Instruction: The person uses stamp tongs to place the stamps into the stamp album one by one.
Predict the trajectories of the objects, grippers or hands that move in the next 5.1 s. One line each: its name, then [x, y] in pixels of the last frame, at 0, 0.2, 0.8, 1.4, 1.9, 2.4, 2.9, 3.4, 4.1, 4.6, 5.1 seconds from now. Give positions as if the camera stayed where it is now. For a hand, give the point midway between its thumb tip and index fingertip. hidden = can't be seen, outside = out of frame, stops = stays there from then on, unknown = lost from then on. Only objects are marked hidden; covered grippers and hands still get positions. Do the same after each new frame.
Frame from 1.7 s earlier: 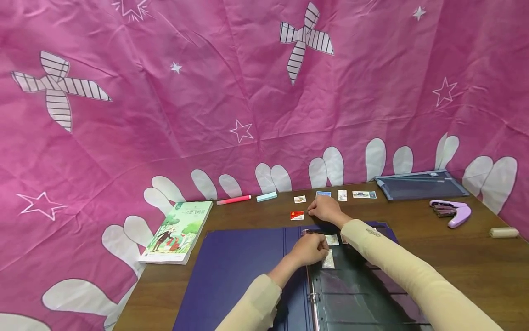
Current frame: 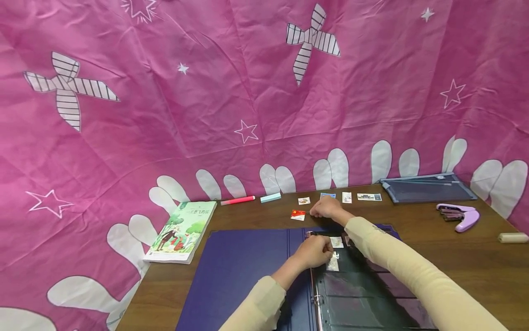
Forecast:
metal stamp tongs: [309, 213] [320, 206] [359, 237] [363, 248] [363, 251] [363, 252] [357, 210] [384, 192] [385, 193] [384, 194] [384, 189]
red and white stamp: [298, 215] [308, 211] [349, 243] [353, 256] [353, 259] stops
left hand: [327, 254] [329, 255] [341, 254] [340, 252] [339, 253] [340, 253] [342, 255] [349, 258] stops
right hand: [310, 214] [321, 210] [362, 240] [367, 249] [365, 250] [363, 251] [360, 211] [385, 192] [387, 195] [384, 194] [385, 189]

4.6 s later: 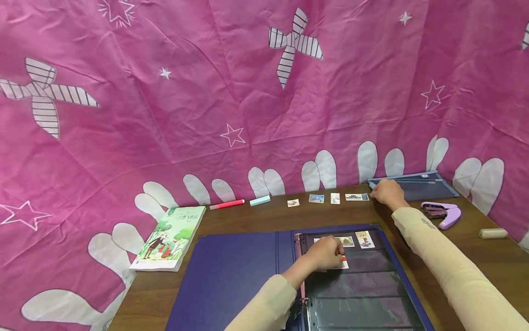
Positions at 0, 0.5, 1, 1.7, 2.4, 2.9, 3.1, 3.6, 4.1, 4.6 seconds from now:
metal stamp tongs: [370, 194] [370, 189] [368, 195] [373, 234] [380, 246] [381, 247] [380, 248] [379, 249] [363, 210] [346, 195]
wide stamp with building picture: [357, 197] [356, 193] [350, 200] [359, 241] [365, 256] stops
right hand: [371, 194] [371, 189] [369, 195] [372, 235] [382, 246] [384, 247] [383, 247] [382, 247] [364, 212] [347, 196]

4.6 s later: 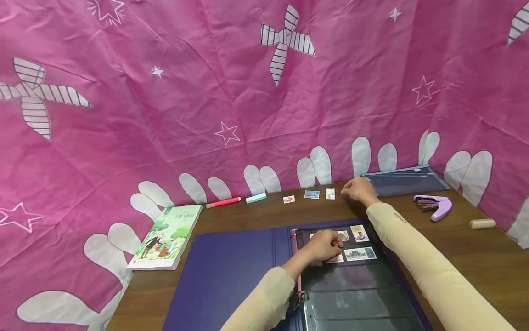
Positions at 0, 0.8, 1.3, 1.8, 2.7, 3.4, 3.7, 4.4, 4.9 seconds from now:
metal stamp tongs: [341, 191] [338, 192] [338, 191] [338, 191] [338, 183] [333, 197] [332, 210] [336, 237] [332, 256]
tall white stamp: [330, 194] [330, 194] [328, 194] [329, 193] [330, 189] [325, 206] [324, 222] [325, 249] [325, 262]
left hand: [338, 249] [333, 258] [321, 266] [319, 257] [320, 257] [325, 273] [324, 276] [325, 272] [320, 268]
right hand: [342, 191] [338, 191] [338, 191] [339, 191] [339, 184] [334, 197] [333, 211] [335, 240] [331, 252]

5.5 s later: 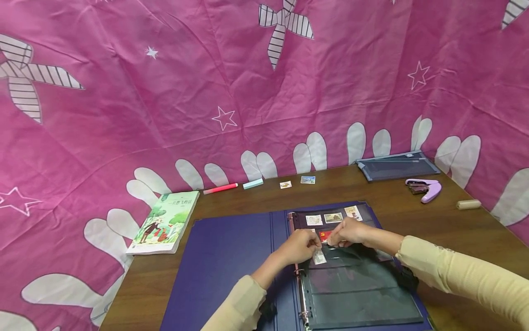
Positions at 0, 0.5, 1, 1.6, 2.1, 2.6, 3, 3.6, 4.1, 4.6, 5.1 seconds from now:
metal stamp tongs: [326, 242] [329, 245] [330, 249] [320, 181] [318, 180] [318, 179] [318, 179] [331, 180] [339, 229] [348, 238] [346, 237]
blue picture stamp: [308, 179] [308, 179] [308, 179] [308, 179] [308, 179] [308, 181] [308, 181] [320, 186] [330, 238] [338, 249] [338, 246]
right hand: [327, 244] [331, 247] [330, 247] [320, 182] [319, 179] [317, 180] [321, 179] [333, 182] [340, 230] [348, 240] [348, 238]

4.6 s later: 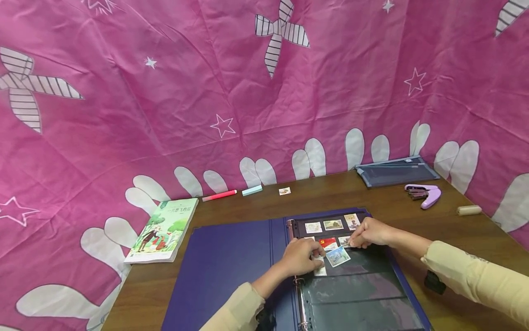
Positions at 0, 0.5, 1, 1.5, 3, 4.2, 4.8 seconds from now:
metal stamp tongs: [347, 245] [346, 244] [348, 249] [349, 251] [351, 247] [293, 189] [293, 190]
blue picture stamp: [337, 257] [337, 253] [337, 259] [338, 260] [340, 267] stops
right hand: [348, 246] [347, 245] [349, 251] [351, 250] [351, 246] [292, 189] [293, 190]

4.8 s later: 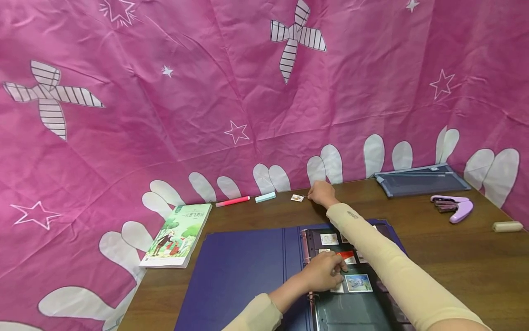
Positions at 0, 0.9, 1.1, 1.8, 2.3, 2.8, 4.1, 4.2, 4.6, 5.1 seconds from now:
metal stamp tongs: [308, 197] [320, 193] [334, 200] [335, 202] [334, 203] [334, 204] [355, 201] [361, 204] [382, 232] [391, 253]
small white stamp with brown motif: [298, 198] [313, 197] [325, 203] [324, 204] [324, 204] [323, 204] [341, 203] [347, 206] [369, 238] [383, 264]
left hand: [341, 276] [341, 276] [342, 276] [342, 276] [342, 276] [343, 276] [348, 275] [352, 275] [361, 274] [363, 272]
right hand: [307, 197] [321, 192] [334, 196] [335, 205] [336, 203] [336, 205] [357, 201] [363, 204] [384, 231] [394, 252]

